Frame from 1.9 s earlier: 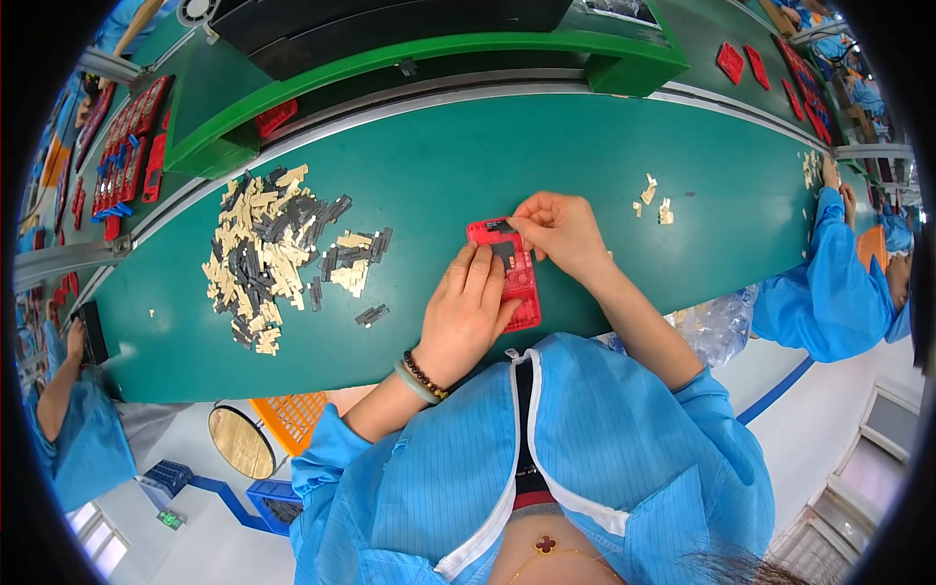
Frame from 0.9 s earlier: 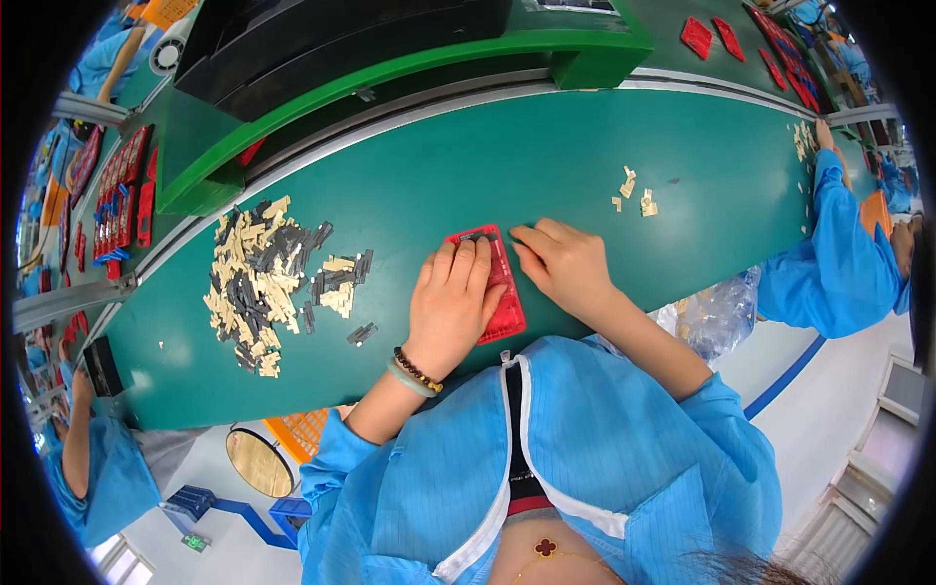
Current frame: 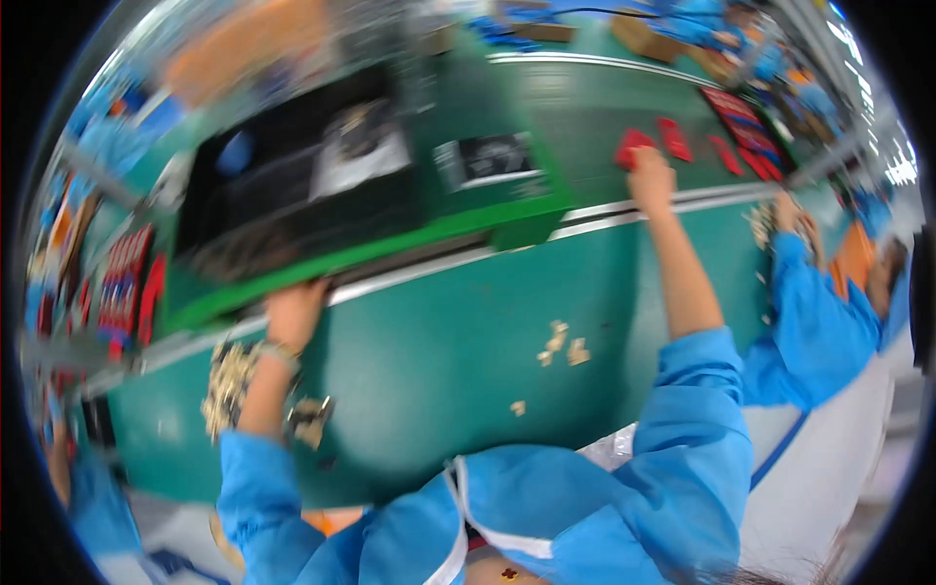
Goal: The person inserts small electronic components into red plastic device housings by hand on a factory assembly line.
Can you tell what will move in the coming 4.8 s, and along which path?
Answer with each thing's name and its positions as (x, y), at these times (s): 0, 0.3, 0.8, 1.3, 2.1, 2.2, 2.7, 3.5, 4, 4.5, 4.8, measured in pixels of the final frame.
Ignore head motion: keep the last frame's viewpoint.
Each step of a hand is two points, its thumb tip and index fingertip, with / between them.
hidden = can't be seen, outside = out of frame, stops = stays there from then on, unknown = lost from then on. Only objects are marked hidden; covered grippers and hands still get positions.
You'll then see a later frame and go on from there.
red plastic housing: (725, 154) (725, 154) (724, 171) (428, 388) (399, 434) (404, 429) (404, 426) (422, 427) (407, 437) hidden hidden
small black adhesive component: hidden hidden (333, 314) (379, 390) (430, 369) (424, 368) (420, 366) (423, 373) (426, 377) hidden hidden
left hand: (321, 290)/(311, 279) (329, 307)/(329, 272) (337, 321)/(361, 327) (390, 405)/(399, 398) (443, 437)/(430, 400) (443, 430)/(423, 394) (441, 428)/(424, 395) (431, 394)/(421, 365) (402, 416)/(379, 379) (274, 418)/(255, 399) (284, 416)/(271, 394)
right hand: (641, 164)/(635, 148) (709, 190)/(712, 173) (723, 188)/(725, 175) (480, 436)/(464, 422) (433, 364)/(440, 366) (428, 360)/(433, 363) (421, 359)/(428, 360) (457, 426)/(452, 408) (459, 458)/(450, 448) (397, 283)/(384, 258) (767, 203)/(765, 178)

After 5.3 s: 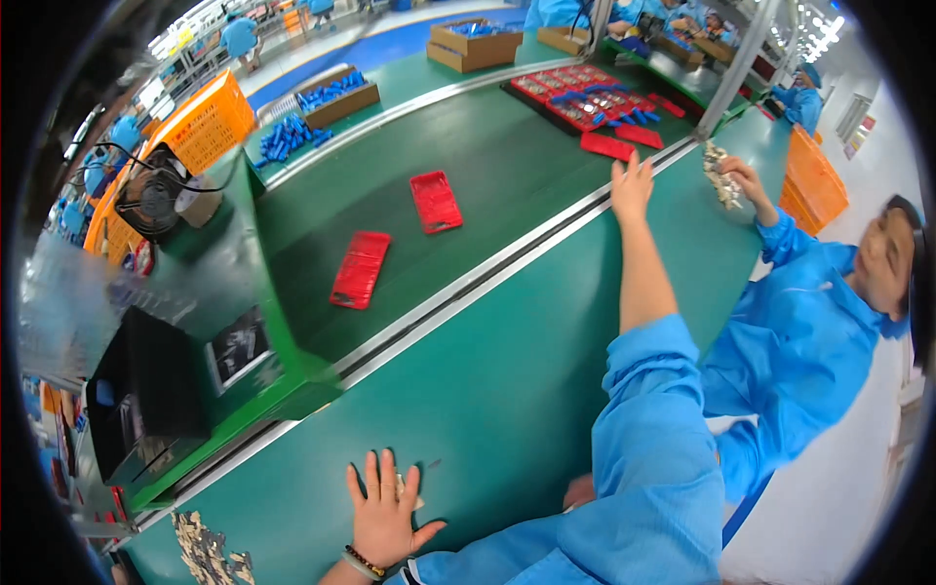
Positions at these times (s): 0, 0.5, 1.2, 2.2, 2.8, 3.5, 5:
red plastic housing: hidden hidden hidden (308, 487) (348, 544) (300, 568) (299, 540)
red plastic housing: hidden hidden hidden (303, 478) (324, 510) (340, 516) (340, 516)
red plastic housing with dark square patch: hidden hidden (411, 329) (278, 561) (278, 561) (314, 543) (368, 485)
bunch of beige backing paper scraps: (405, 490) (436, 480) hidden hidden hidden hidden hidden
left hand: (440, 521)/(406, 470) (465, 522)/(445, 471) (511, 491)/(508, 451) outside/(257, 569) (373, 552)/(353, 516) (289, 578)/(282, 566) (273, 561)/(264, 542)
right hand: (612, 164)/(636, 151) (601, 138)/(609, 125) (389, 309)/(417, 280) (332, 485)/(312, 463) (492, 519)/(480, 491) (398, 510)/(385, 488) (289, 562)/(270, 550)

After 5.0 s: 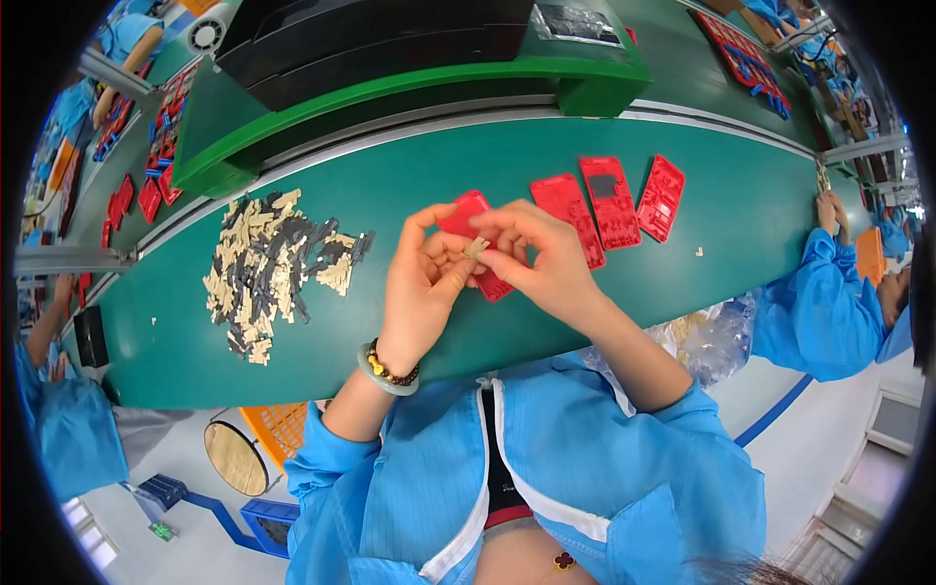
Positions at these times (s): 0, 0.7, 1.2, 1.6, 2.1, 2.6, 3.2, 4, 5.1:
red plastic housing: (477, 243) (477, 243) (477, 243) (477, 243) (477, 243) (477, 243) (484, 247) (480, 274) (476, 275)
small black adhesive component: (475, 249) (494, 297) (499, 298) (502, 361) (530, 327) (560, 338) (512, 282) (462, 228) hidden
left hand: (473, 246)/(469, 218) (481, 304)/(481, 303) (493, 302)/(487, 300) (509, 369)/(496, 363) (514, 331)/(521, 317) (544, 348)/(556, 336) (485, 259)/(482, 218) (486, 294)/(475, 254) (473, 251)/(470, 217)
right hand: (490, 255)/(478, 229) (502, 314)/(497, 298) (505, 320)/(512, 312) (627, 303)/(620, 293) (560, 319)/(569, 309) (572, 358)/(581, 346) (524, 269)/(525, 258) (467, 222)/(474, 224) (488, 309)/(485, 286)

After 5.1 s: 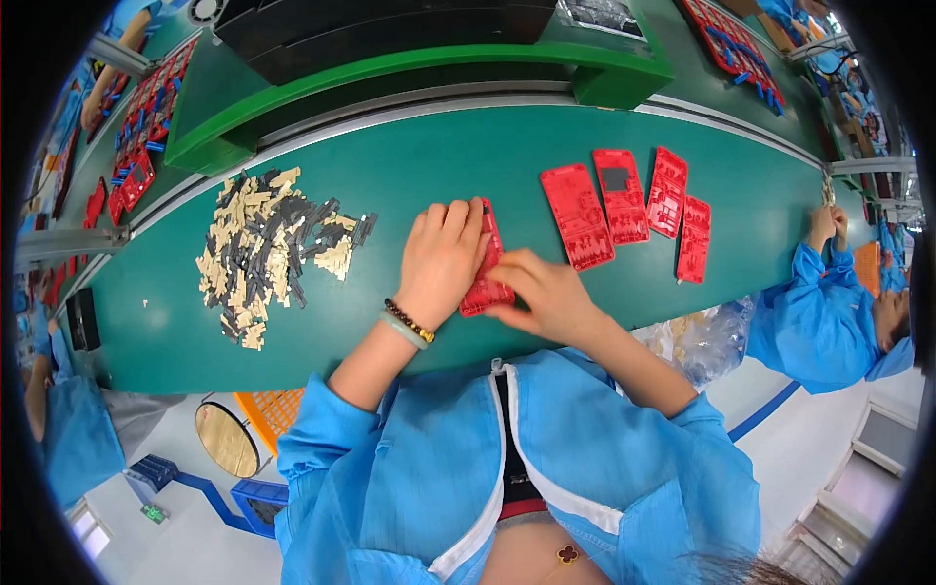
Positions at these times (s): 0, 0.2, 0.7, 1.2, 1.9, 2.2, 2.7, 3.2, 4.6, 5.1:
red plastic housing: (578, 216) (578, 216) (578, 216) (578, 216) (578, 216) (578, 216) (578, 216) (578, 216) (578, 216) (487, 239)
small black adhesive component: hidden hidden hidden hidden (444, 228) (473, 227) (498, 225) (482, 254) (475, 255) (476, 193)
left hand: (483, 235)/(481, 200) (484, 232)/(482, 199) (356, 254)/(349, 240) (345, 207)/(343, 203) (431, 252)/(428, 237) (464, 238)/(453, 210) (499, 250)/(506, 233) (483, 265)/(488, 259) (480, 271)/(480, 250) (475, 247)/(471, 215)
right hand: (495, 296)/(494, 272) (493, 317)/(495, 293) (491, 152)/(492, 109) (798, 257)/(814, 249) (458, 252)/(447, 221) (487, 234)/(489, 226) (508, 226)/(506, 221) (500, 262)/(492, 245) (556, 288)/(561, 268) (479, 183)/(486, 187)

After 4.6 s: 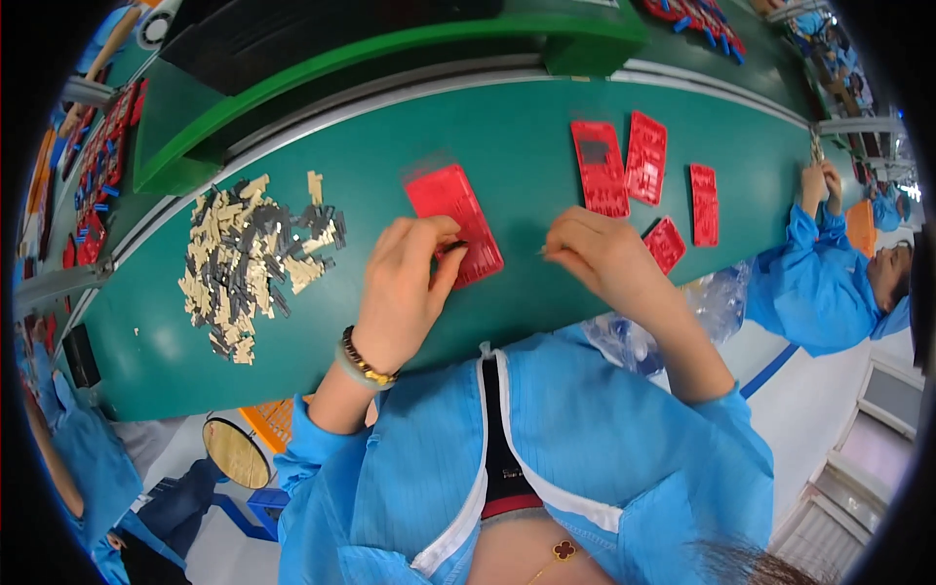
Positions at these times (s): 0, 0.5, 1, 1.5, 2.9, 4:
red plastic housing: (455, 224) (459, 226) (462, 225) (463, 228) (287, 103) hidden
red plastic housing with dark square patch: (600, 170) (600, 170) (600, 170) (600, 170) (603, 164) (458, 209)
small black adhesive component: (450, 246) (449, 179) (441, 178) (441, 187) hidden hidden
left hand: (458, 262)/(455, 240) (452, 236)/(445, 203) (464, 243)/(455, 207) (460, 244)/(453, 209) (291, 125)/(285, 103) (423, 223)/(422, 224)
right hand: (541, 271)/(544, 251) (450, 169)/(458, 172) (444, 168)/(455, 170) (444, 179)/(456, 177) (608, 217)/(595, 177) (454, 209)/(446, 197)

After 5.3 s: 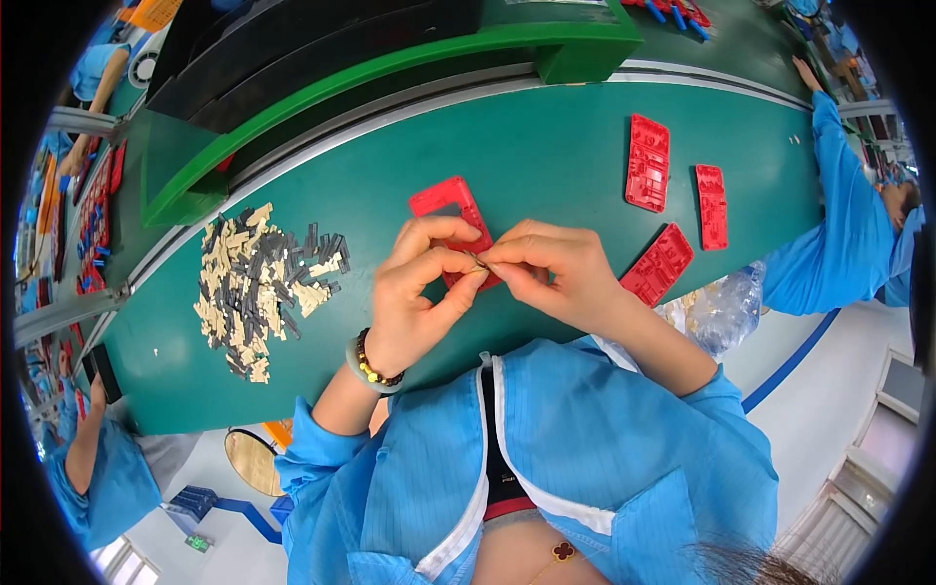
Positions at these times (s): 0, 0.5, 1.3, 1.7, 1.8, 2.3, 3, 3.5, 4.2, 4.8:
small black adhesive component: (480, 263) (477, 268) (491, 282) (493, 285) (487, 279) (465, 232) (444, 190) (444, 194) (442, 196) hidden
left hand: (480, 277)/(475, 269) (477, 278)/(472, 273) (478, 295)/(481, 283) (477, 302)/(484, 282) (471, 280)/(473, 268) (403, 200)/(392, 167) (466, 248)/(451, 215) (465, 251)/(452, 217) (460, 249)/(450, 215) (463, 219)/(454, 182)
right hand: (500, 270)/(491, 258) (499, 278)/(492, 263) (494, 300)/(506, 273) (497, 299)/(510, 278) (509, 296)/(514, 275) (441, 200)/(450, 190) (446, 181)/(454, 185) (449, 186)/(457, 188) (448, 190)/(456, 190) (536, 294)/(536, 267)

